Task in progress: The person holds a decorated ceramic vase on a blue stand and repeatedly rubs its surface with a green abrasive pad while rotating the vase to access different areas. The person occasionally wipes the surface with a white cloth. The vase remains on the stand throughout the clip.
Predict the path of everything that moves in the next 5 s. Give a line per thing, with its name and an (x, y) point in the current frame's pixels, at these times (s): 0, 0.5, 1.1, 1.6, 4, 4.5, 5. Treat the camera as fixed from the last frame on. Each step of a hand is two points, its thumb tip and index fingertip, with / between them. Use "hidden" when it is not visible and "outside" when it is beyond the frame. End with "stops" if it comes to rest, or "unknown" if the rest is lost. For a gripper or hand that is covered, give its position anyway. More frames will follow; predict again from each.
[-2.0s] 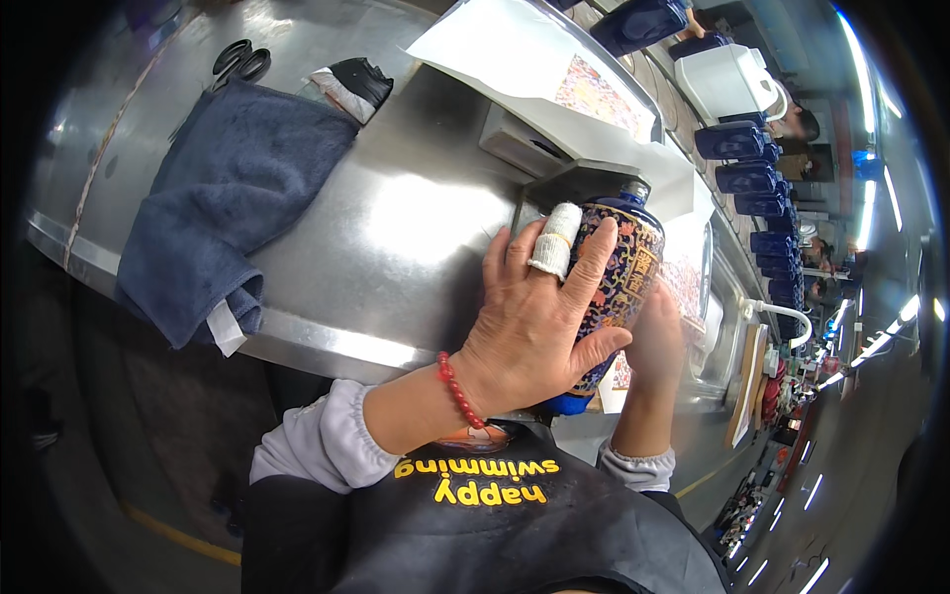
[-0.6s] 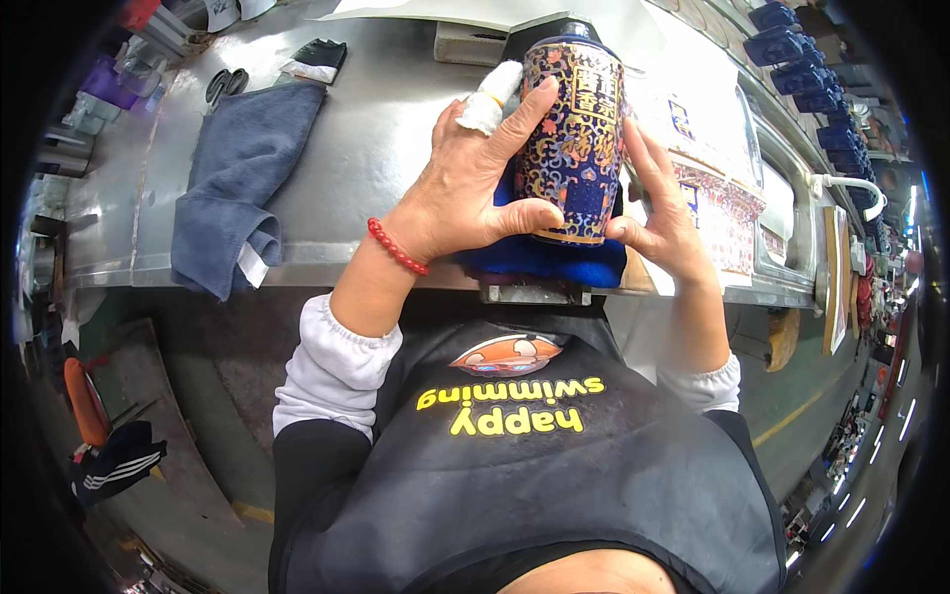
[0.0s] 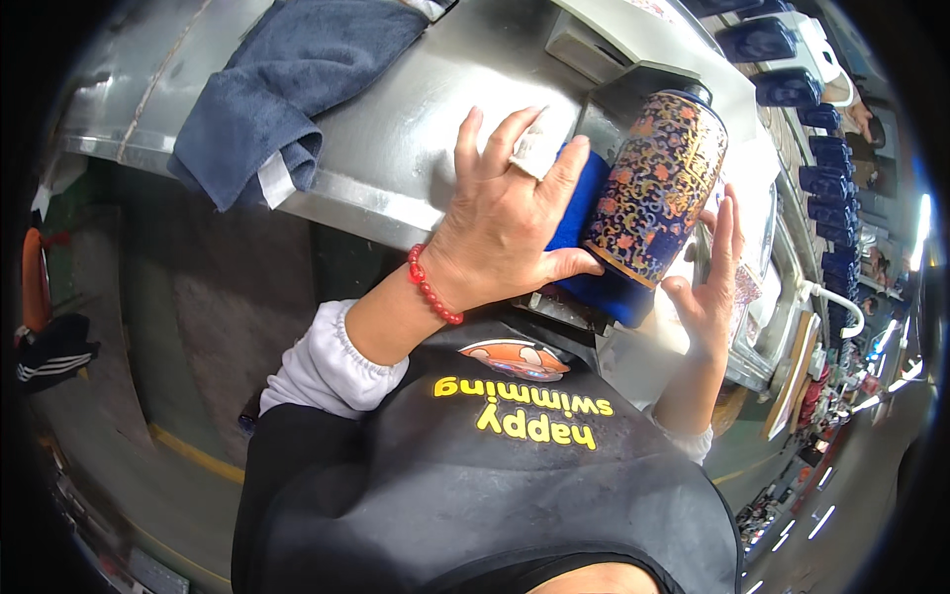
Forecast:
left hand: (586, 270)/(580, 146) (638, 294)/(610, 169) (632, 269)/(608, 168) (632, 268)/(608, 166) (619, 247)/(653, 99) unknown
right hand: (652, 289)/(728, 193) (659, 292)/(720, 191) (650, 292)/(712, 191) (651, 291)/(707, 189) (624, 271)/(703, 159) (620, 285)/(696, 157) (618, 286)/(698, 158)

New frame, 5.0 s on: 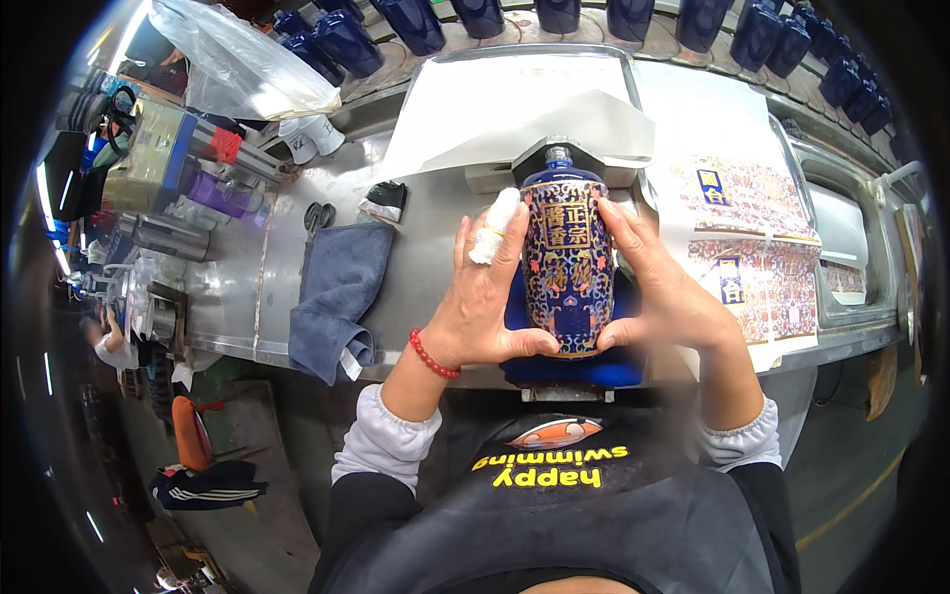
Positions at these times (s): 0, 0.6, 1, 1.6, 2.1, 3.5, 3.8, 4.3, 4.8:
green scraper pad: hidden (535, 133) hidden hidden hidden hidden hidden (623, 345) (622, 347)
left hand: (560, 357)/(529, 212) (562, 355)/(507, 207) (575, 365)/(521, 258) (564, 348)/(523, 268) (551, 348)/(581, 333) (573, 394)/(578, 347) (570, 392)/(575, 350) (568, 396)/(559, 334) (585, 305)/(564, 215)
right hand: (597, 354)/(600, 202) (555, 176)/(544, 157) (629, 303)/(597, 270) (604, 352)/(609, 296) (602, 347)/(603, 299) (608, 335)/(616, 281) (609, 336)/(616, 283) (600, 368)/(586, 343) (599, 371)/(583, 349)

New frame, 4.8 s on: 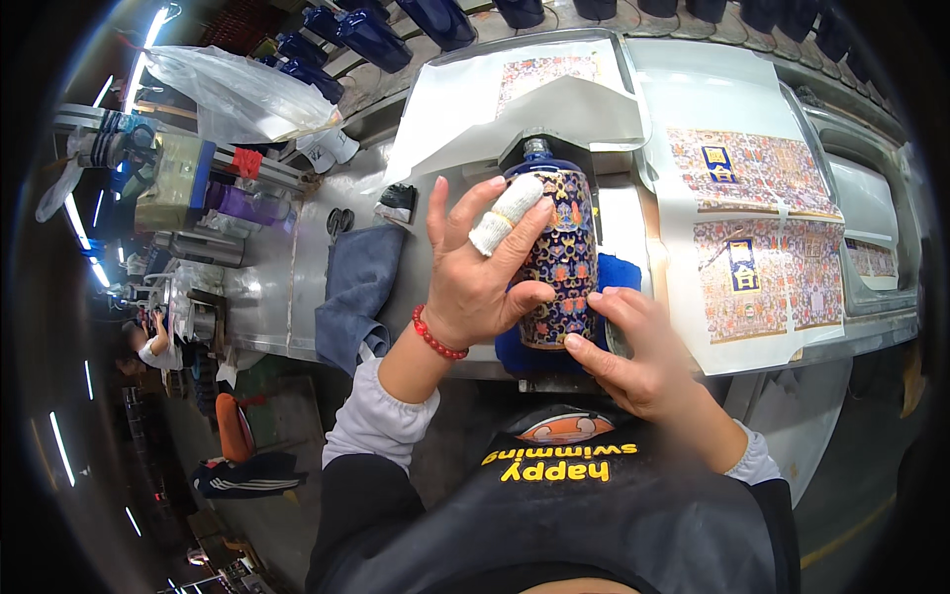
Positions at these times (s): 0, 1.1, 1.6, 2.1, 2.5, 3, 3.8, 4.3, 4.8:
green scraper pad: (616, 339) hidden (611, 180) (610, 178) (615, 180) (614, 188) (613, 201) (602, 201) (616, 206)
left hand: (563, 296)/(544, 207) (571, 264)/(536, 179) (575, 258)/(539, 180) (573, 254)/(539, 177) (576, 251)/(543, 178) (577, 241)/(549, 178) (572, 237)/(545, 178) stops
right hand: (595, 363)/(572, 340) (612, 334)/(589, 299) (602, 215)/(573, 176) (601, 210)/(566, 170) (603, 213)/(574, 173) (627, 206)/(596, 156) (611, 172)/(599, 157) (602, 175)/(589, 156) (615, 179)/(605, 158)

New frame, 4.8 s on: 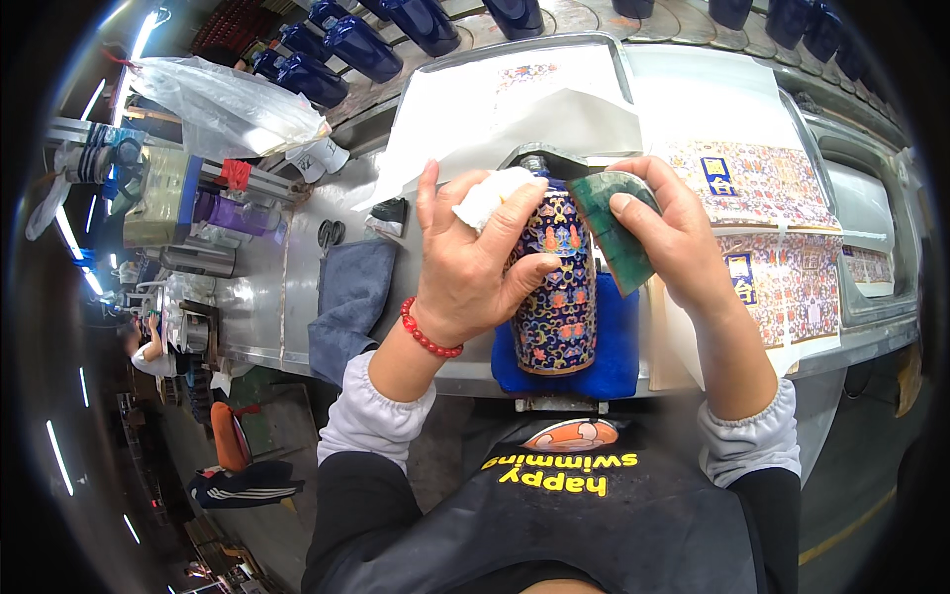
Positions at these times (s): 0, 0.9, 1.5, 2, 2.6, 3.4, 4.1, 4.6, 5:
green scraper pad: (615, 226) (646, 252) (656, 263) (554, 308) (591, 202) (645, 276) (611, 284) (609, 344) (635, 325)
left hand: (564, 263)/(539, 193) (581, 302)/(569, 189) (570, 297)/(576, 203) (533, 418)/(536, 347) (559, 365)/(500, 291) (568, 381)/(558, 274) (568, 392)/(561, 348) (561, 363)/(500, 285) (570, 389)/(555, 341)
right hand: (614, 198)/(604, 175) (654, 233)/(643, 207) (662, 244)/(654, 214) (588, 314)/(569, 308) (585, 257)/(584, 231) (648, 265)/(644, 252) (613, 312)/(609, 286) (605, 370)/(598, 349) (636, 335)/(636, 324)

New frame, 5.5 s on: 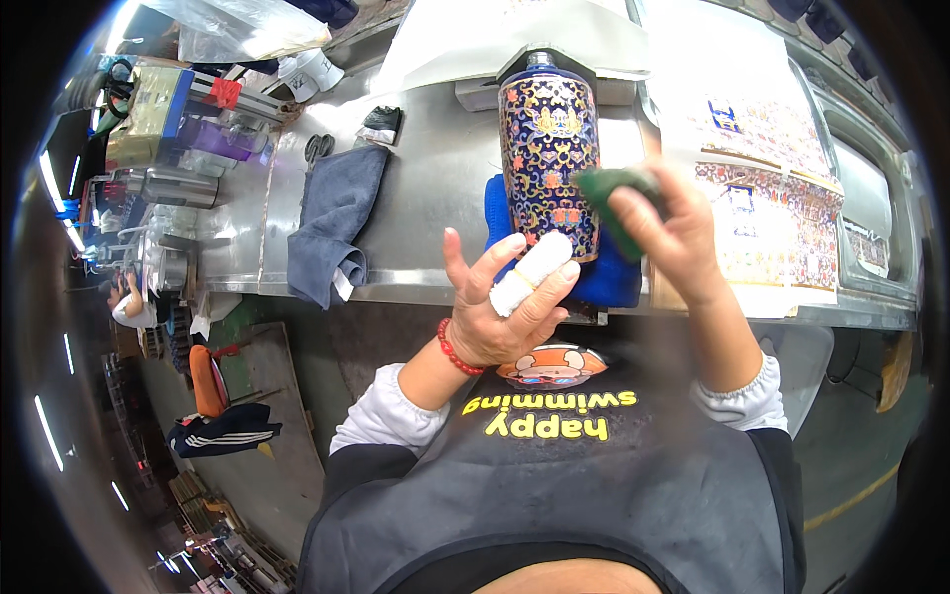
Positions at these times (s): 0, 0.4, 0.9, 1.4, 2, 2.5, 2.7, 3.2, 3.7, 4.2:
green scraper pad: (616, 202) (656, 205) (669, 210) (657, 199) (631, 181) (619, 189) (606, 191) (618, 162) (659, 198) (614, 155)
left hand: (564, 308)/(571, 271) (587, 302)/(600, 230) (587, 187)/(602, 132) (580, 179)/(596, 130) (558, 275)/(547, 182) (566, 264)/(536, 182) (573, 263)/(529, 174) (568, 261)/(509, 170) stops
right hand: (615, 212)/(616, 196) (659, 201)/(658, 189) (670, 205)/(671, 200) (653, 197)/(657, 191) (629, 170)/(634, 153) (619, 167)/(623, 153) (600, 171)/(606, 155) (608, 145)/(616, 127) (652, 172)/(655, 159) (603, 160)/(600, 142)

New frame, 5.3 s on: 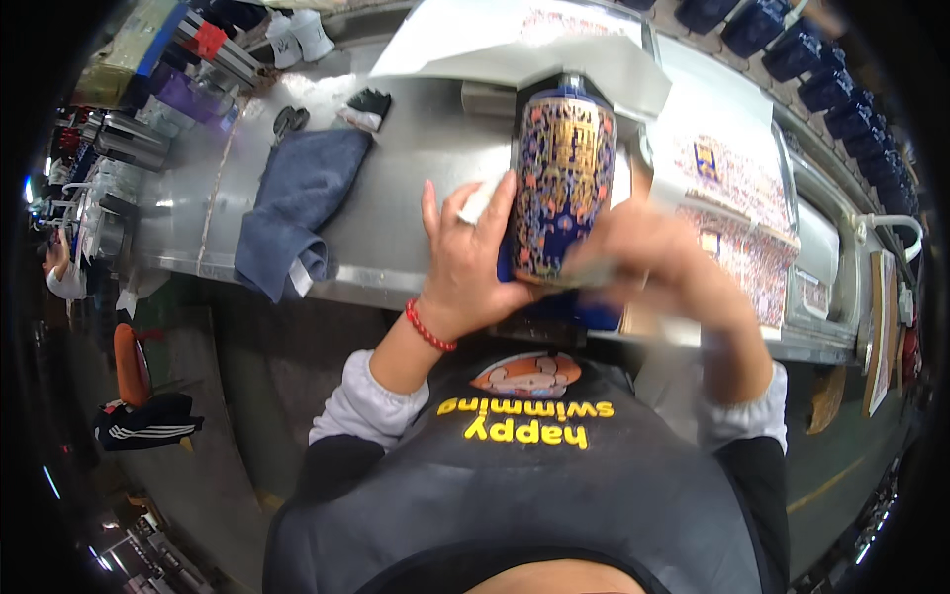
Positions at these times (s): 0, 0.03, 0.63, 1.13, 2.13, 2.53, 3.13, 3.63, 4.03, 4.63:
green scraper pad: (585, 275) (597, 218) (617, 266) (579, 306) (596, 273) (637, 211) (589, 147) (638, 178) (621, 150) (647, 155)
left hand: (553, 287)/(508, 175) (552, 288)/(508, 174) (554, 291)/(511, 169) (548, 268)/(506, 159) (558, 293)/(511, 178) (562, 284)/(580, 195) (551, 295)/(508, 173) (555, 286)/(504, 184) (556, 288)/(508, 185) (562, 295)/(524, 182)
right hand: (592, 234)/(583, 211) (597, 237)/(589, 211) (616, 283)/(619, 248) (601, 326)/(590, 307) (595, 288)/(595, 260) (634, 226)/(634, 210) (582, 133)/(577, 123) (635, 153)/(627, 138) (626, 124)/(610, 89) (655, 174)/(645, 122)

